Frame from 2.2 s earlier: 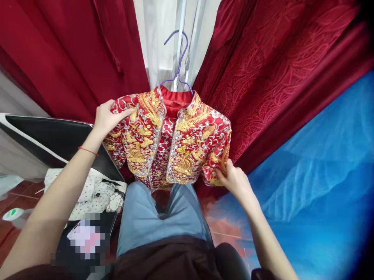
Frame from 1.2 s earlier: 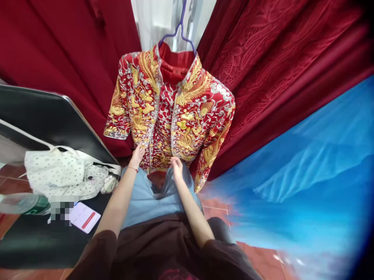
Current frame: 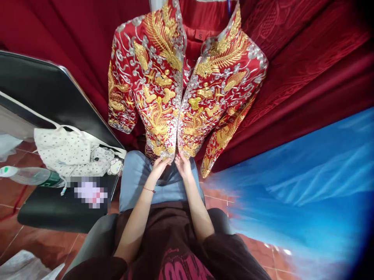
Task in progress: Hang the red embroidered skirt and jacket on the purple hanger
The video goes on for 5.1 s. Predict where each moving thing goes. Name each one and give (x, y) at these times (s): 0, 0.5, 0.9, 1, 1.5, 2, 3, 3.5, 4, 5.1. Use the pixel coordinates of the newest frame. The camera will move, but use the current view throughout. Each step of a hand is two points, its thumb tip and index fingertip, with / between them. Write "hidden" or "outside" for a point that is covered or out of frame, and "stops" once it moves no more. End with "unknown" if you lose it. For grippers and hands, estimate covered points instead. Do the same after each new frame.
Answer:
red and gold embroidered jacket: (181, 89) (183, 89) (182, 89) (182, 90) (183, 88) (182, 89) (182, 89) (182, 93) (183, 98) (183, 99)
right hand: (179, 152)/(180, 155) (178, 155)/(179, 154) (176, 156)/(180, 153) (176, 157)/(180, 153) (177, 155)/(180, 152) (171, 154)/(169, 165) (172, 155)/(172, 158) (172, 148)/(171, 151) (178, 130)/(175, 132) (182, 98)/(179, 101)

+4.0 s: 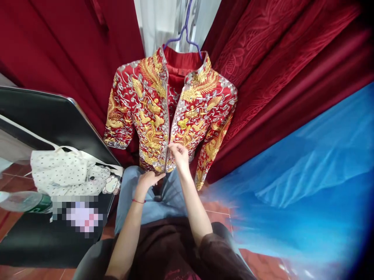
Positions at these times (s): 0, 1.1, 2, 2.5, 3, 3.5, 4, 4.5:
left hand: (167, 173)/(159, 178) (171, 148)/(169, 152) (159, 126)/(158, 131) (166, 110)/(166, 115) (156, 124)/(154, 130) (169, 127)/(169, 127) (173, 130)/(171, 134) (161, 90)/(151, 78)
right hand: (171, 144)/(169, 146) (172, 118)/(170, 120) (171, 119)/(169, 122) (172, 121)/(169, 123) (171, 120)/(169, 122) (171, 118)/(169, 120) (178, 85)/(175, 90) (210, 80)/(219, 73)

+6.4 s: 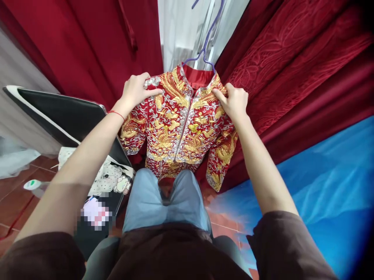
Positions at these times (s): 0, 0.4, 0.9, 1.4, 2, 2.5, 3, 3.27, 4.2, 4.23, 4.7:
red and gold embroidered jacket: (184, 123) (187, 124) (187, 124) (187, 125) (185, 127) (186, 126) (186, 127) (186, 128) (186, 132) (187, 132) (186, 128)
red embroidered skirt: (170, 168) (173, 169) (175, 171) (176, 175) stops
left hand: (164, 88)/(151, 86) (164, 86)/(150, 87) (164, 89)/(150, 90) (165, 93)/(153, 85) (163, 93)/(152, 87) (162, 94)/(153, 87) (163, 96)/(153, 89) (162, 95)/(154, 89) (180, 112)/(158, 93) (184, 120)/(164, 100) (169, 167)/(169, 170)
right hand: (213, 88)/(221, 95) (214, 87)/(220, 93) (215, 87)/(220, 94) (209, 104)/(220, 89) (190, 100)/(190, 102) (191, 100)/(189, 105) (191, 111)/(190, 120) (191, 120)/(190, 129) (180, 168)/(179, 175) (179, 168)/(179, 175) (174, 170)/(173, 176)

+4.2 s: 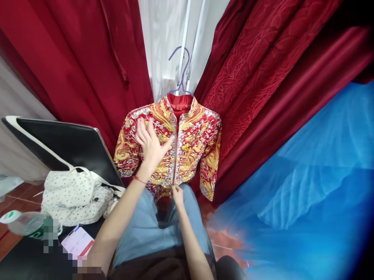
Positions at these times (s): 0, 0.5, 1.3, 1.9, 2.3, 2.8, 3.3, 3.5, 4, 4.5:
red and gold embroidered jacket: (176, 146) (175, 143) (177, 143) (183, 141) (188, 144) (189, 147) (195, 152) (200, 158) (192, 186) (173, 204)
red embroidered skirt: (162, 191) (162, 191) (162, 191) (162, 191) (162, 191) (153, 147) (162, 150) (161, 148) (166, 151) (161, 143)
left hand: (171, 136)/(152, 120) (161, 183)/(162, 186) (124, 159)/(142, 162) (142, 123)/(116, 112) (131, 108)/(125, 98) (141, 100)/(143, 109) (149, 102)/(140, 109) (146, 101)/(139, 108) (149, 104)/(144, 111) (149, 102)/(146, 108)
right hand: (171, 183)/(172, 190) (166, 184)/(166, 191) (193, 121)/(196, 121) (188, 106)/(193, 112) (187, 107)/(192, 116) (188, 107)/(192, 114) (200, 116)/(204, 121) (213, 122)/(218, 127) (199, 171)/(199, 175) (133, 211)/(134, 210)

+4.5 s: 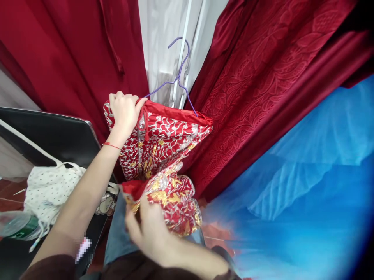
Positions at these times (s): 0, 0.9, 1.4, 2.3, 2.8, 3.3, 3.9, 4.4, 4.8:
red and gold embroidered jacket: (171, 201) (156, 172) (141, 166) (149, 192) (162, 170) (139, 139) outside (43, 137) (48, 120)
red embroidered skirt: (158, 140) (182, 142) stops
left hand: (146, 97)/(143, 103) (149, 162)/(151, 157) (133, 140)/(130, 143) (131, 160)/(123, 160) (152, 126)/(151, 126) (143, 97)/(139, 100) outside (51, 111)/(30, 116) outside
right hand: (129, 209)/(130, 208) (175, 170)/(185, 161) (149, 200)/(153, 207) (179, 151)/(177, 148) (169, 115)/(161, 103) (143, 133)/(145, 124) (53, 120)/(48, 110) (70, 151)/(50, 130) (110, 116)/(97, 102)

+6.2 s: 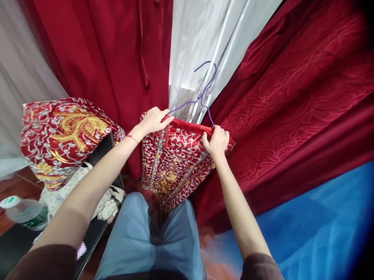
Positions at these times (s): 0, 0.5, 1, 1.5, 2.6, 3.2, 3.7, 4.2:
left hand: (173, 117)/(169, 117) (173, 121)/(171, 124) (173, 122)/(172, 124) (174, 126)/(173, 124) (170, 131)/(173, 124) (166, 134)/(173, 123) (168, 131)/(174, 119) (176, 128)/(174, 123)
right hand: (205, 131)/(211, 127) (183, 147)/(193, 136) (179, 155)/(177, 155) (199, 180)/(199, 182) (176, 160)/(169, 166) (172, 171)/(173, 168) (169, 137)/(169, 141) (169, 135)/(169, 138)

